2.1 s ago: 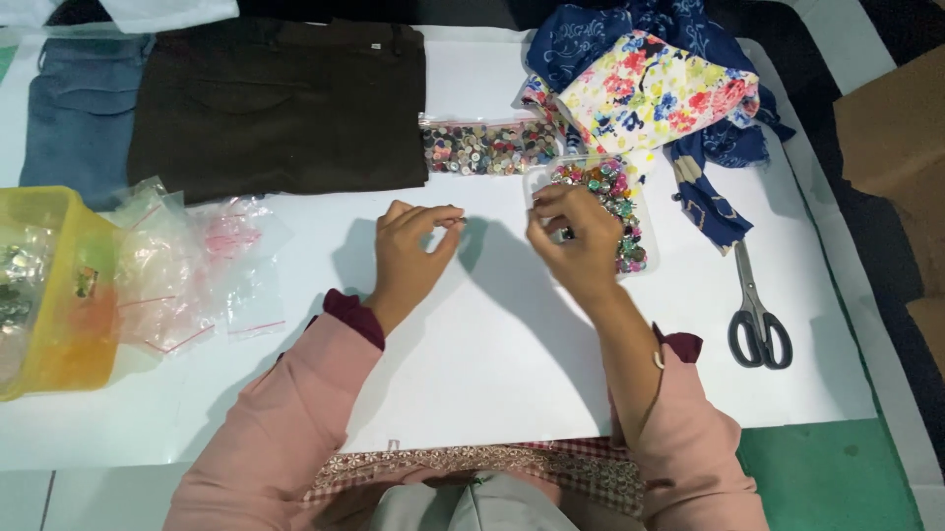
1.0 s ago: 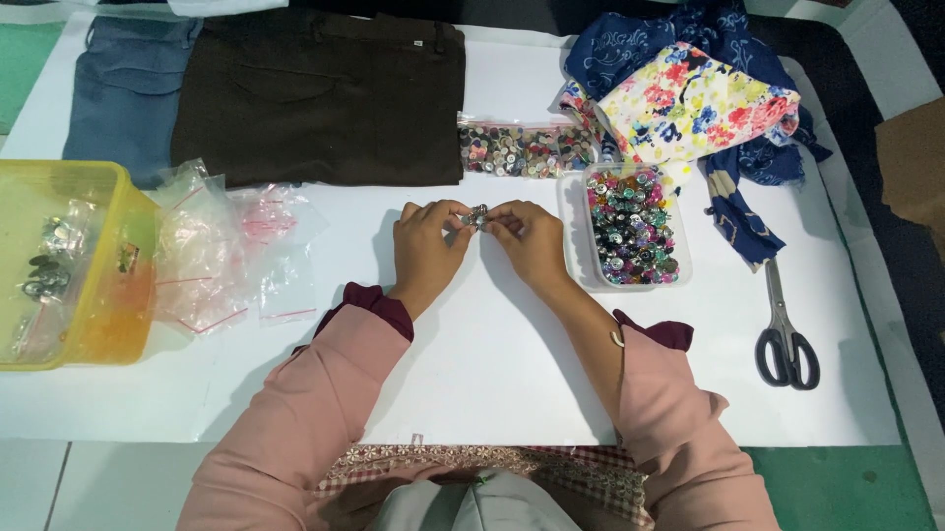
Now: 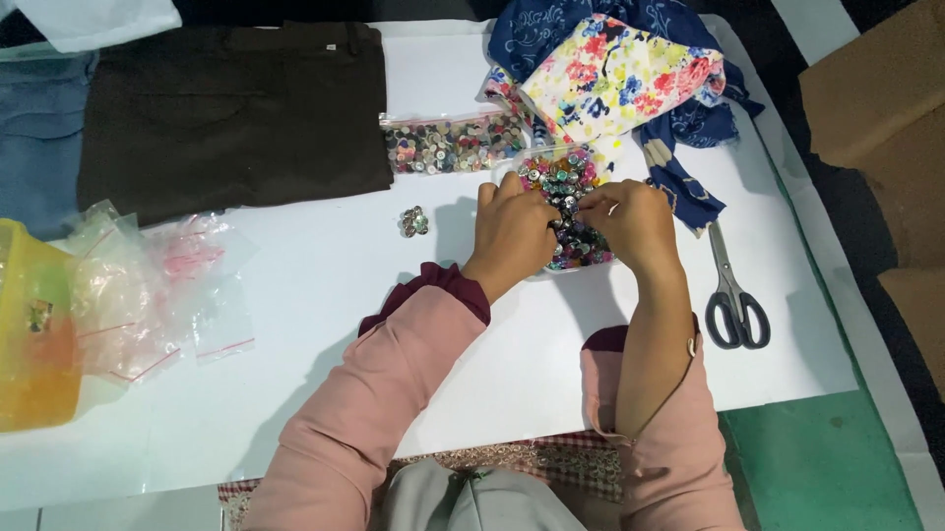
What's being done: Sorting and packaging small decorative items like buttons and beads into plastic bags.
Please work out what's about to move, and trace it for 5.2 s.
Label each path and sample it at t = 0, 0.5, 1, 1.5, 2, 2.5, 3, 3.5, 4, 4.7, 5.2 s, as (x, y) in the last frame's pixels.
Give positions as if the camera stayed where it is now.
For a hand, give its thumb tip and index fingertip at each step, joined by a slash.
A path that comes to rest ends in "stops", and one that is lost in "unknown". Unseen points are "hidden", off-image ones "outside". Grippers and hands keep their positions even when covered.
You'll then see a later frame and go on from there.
small clear zip bag: (220, 317) (220, 317) (220, 317) (220, 317) (220, 317) (220, 317) (220, 317) (220, 317) (225, 328) (359, 200) (380, 222)
left hand: (548, 228)/(554, 223) (552, 224)/(555, 218) (556, 226)/(555, 220) (552, 213)/(555, 210) (447, 211)/(452, 201) (396, 241)/(397, 231) (393, 251)/(390, 233) (235, 355)/(225, 329) (226, 345)/(222, 340) (355, 213)/(337, 214) (397, 238)/(369, 184)
right hand: (589, 214)/(579, 204) (583, 222)/(577, 211) (583, 219)/(576, 209) (584, 210)/(579, 200) (556, 181)/(543, 176) (441, 236)/(434, 219) (428, 233)/(429, 220) (301, 329)/(284, 314) (251, 329)/(244, 329) (358, 206)/(351, 198) (397, 220)/(384, 211)

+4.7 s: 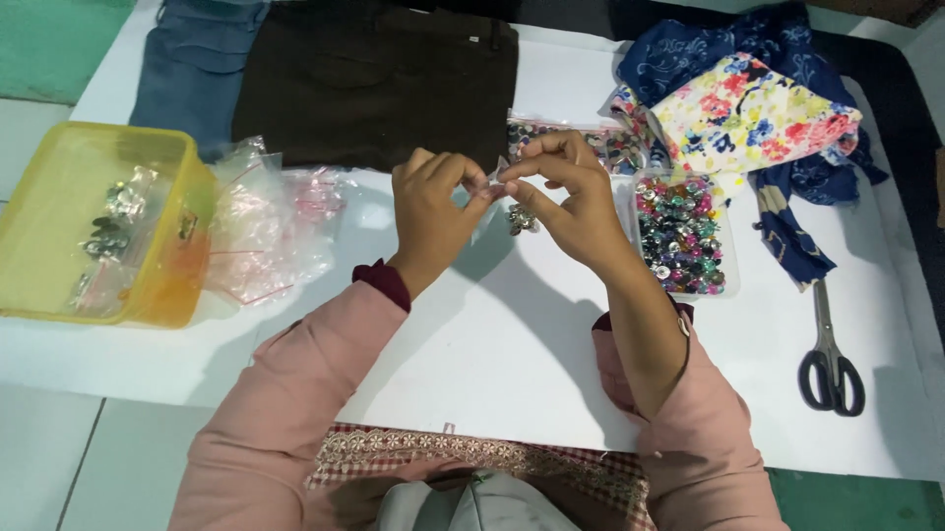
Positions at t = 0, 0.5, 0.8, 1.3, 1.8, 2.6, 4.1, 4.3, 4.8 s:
small clear zip bag: (495, 181) (494, 208) (493, 210) (492, 201) stops
left hand: (490, 192)/(481, 189) (512, 226)/(510, 168) (500, 219)/(509, 179) (513, 214)/(498, 176) (516, 217)/(500, 177) (514, 217)/(499, 178) (520, 209)/(499, 168) stops
right hand: (509, 184)/(505, 175) (515, 209)/(505, 198) (506, 216)/(501, 205) (539, 225)/(530, 221) (537, 232)/(531, 224) (529, 240)/(525, 226) (538, 191)/(531, 173) (532, 216)/(528, 186) (539, 216)/(536, 205)

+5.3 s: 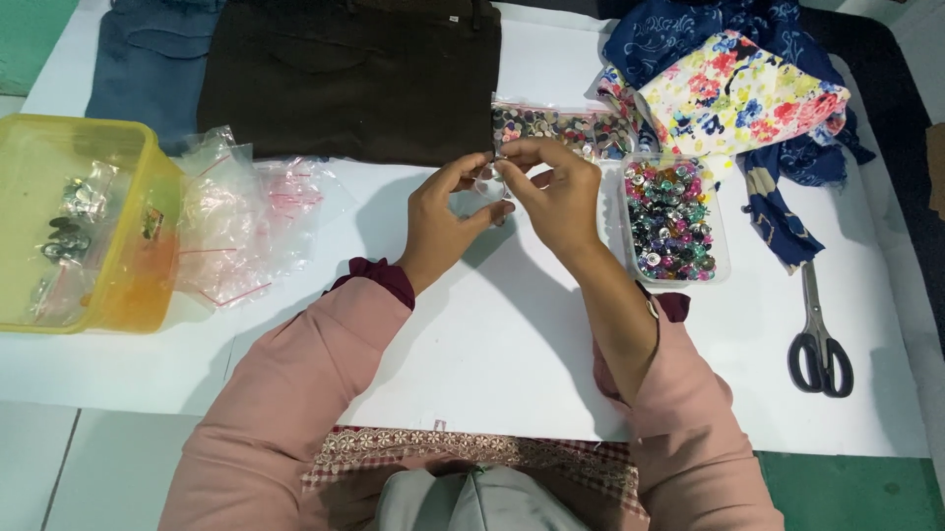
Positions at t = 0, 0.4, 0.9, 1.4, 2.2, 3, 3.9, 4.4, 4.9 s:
bunch of shiny silver buttons: (501, 217) (501, 217) (501, 217) (501, 217) (501, 217) hidden hidden hidden (482, 235)
left hand: (512, 209)/(486, 158) (509, 202)/(485, 150) (509, 201)/(482, 150) (508, 202)/(482, 149) (506, 196)/(480, 147) (504, 194)/(478, 148) (509, 203)/(487, 149) (487, 184)/(482, 147) (496, 220)/(494, 194)
right hand: (499, 165)/(504, 148) (520, 162)/(503, 153) (511, 209)/(495, 200) (525, 165)/(518, 150) (533, 155)/(507, 138) (514, 217)/(508, 206) (487, 173)/(479, 150) (497, 188)/(491, 181) (488, 176)/(499, 142)

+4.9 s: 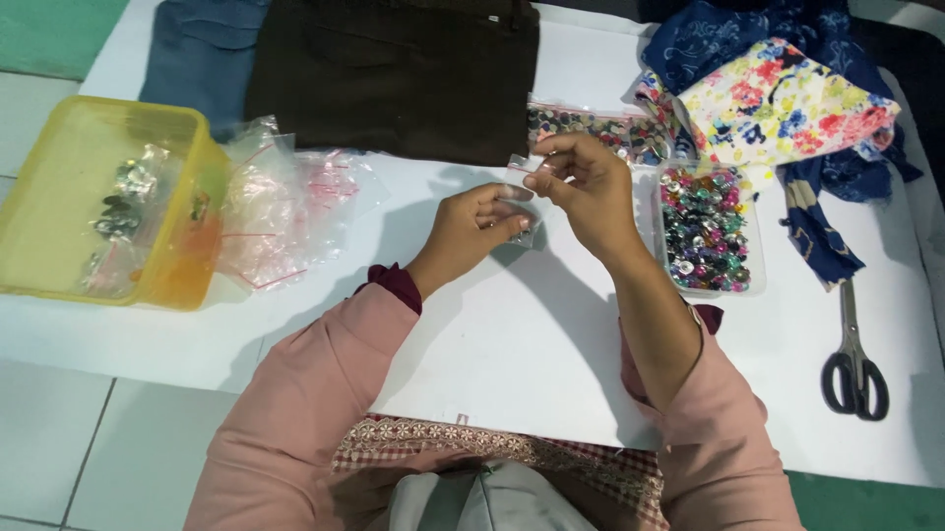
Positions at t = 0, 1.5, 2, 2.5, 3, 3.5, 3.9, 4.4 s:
small clear zip bag: (520, 204) (68, 193) hidden hidden hidden hidden hidden hidden
left hand: (529, 220)/(528, 194) (39, 205)/(45, 207) (58, 231)/(68, 237) (74, 267)/(63, 271) (41, 220)/(81, 229) (399, 155)/(401, 151) (645, 238)/(653, 225) (698, 254)/(703, 240)
right hand: (524, 176)/(536, 144) (107, 194)/(82, 197) (119, 233)/(102, 247) (126, 268)/(137, 267) (126, 203)/(79, 211) (438, 230)/(414, 224) (726, 232)/(706, 212) (737, 254)/(726, 237)

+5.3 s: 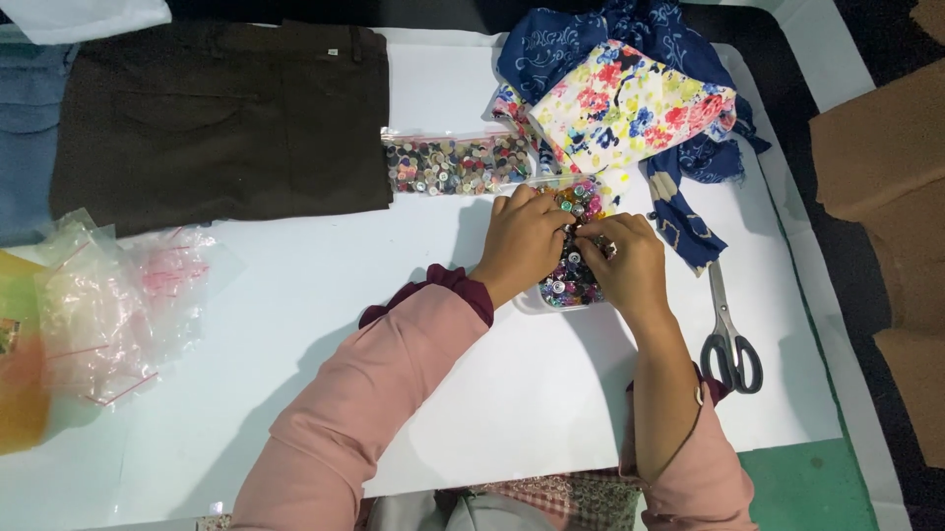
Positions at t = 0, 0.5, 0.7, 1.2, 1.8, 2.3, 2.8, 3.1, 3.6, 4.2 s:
dark round button: hidden hidden hidden (515, 229) (414, 247) stops
left hand: (559, 229)/(570, 221) (565, 219)/(570, 218) (561, 217)/(574, 210) (513, 235)/(518, 223) (407, 247)/(416, 240) (405, 241)/(414, 229) (531, 236)/(537, 227) (555, 202)/(556, 196) (565, 197)/(560, 206) (495, 235)/(501, 229)
right hand: (583, 242)/(579, 233) (581, 235)/(588, 230) (584, 236)/(584, 230) (575, 232)/(576, 241) (433, 255)/(424, 243) (442, 250)/(430, 230) (599, 231)/(595, 218) (589, 234)/(590, 228) (592, 235)/(590, 231) (576, 223)/(576, 221)

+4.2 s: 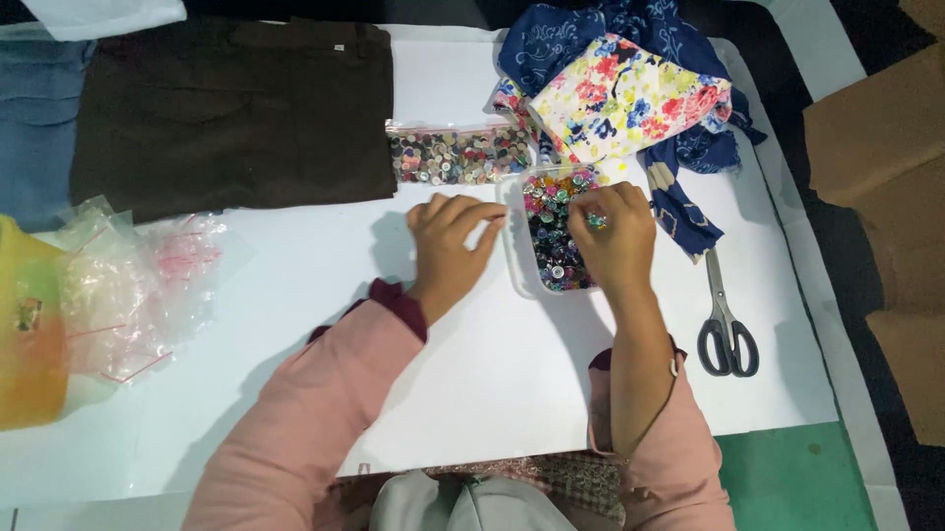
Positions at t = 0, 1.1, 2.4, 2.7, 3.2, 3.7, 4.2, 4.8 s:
dark round button: (502, 215) (414, 227) stops
left hand: (499, 219)/(505, 212) (418, 242)/(417, 225) (547, 206)/(557, 190) (551, 210)/(559, 198) (551, 197)/(557, 183) (564, 187)/(562, 180) (550, 189)/(555, 177) (553, 195)/(560, 186)
right hand: (577, 208)/(577, 206) (447, 237)/(444, 228) (584, 217)/(581, 206) (580, 217)/(578, 204) (578, 209)/(580, 202) (572, 194)/(568, 187) (577, 206)/(577, 195) (572, 204)/(575, 195)

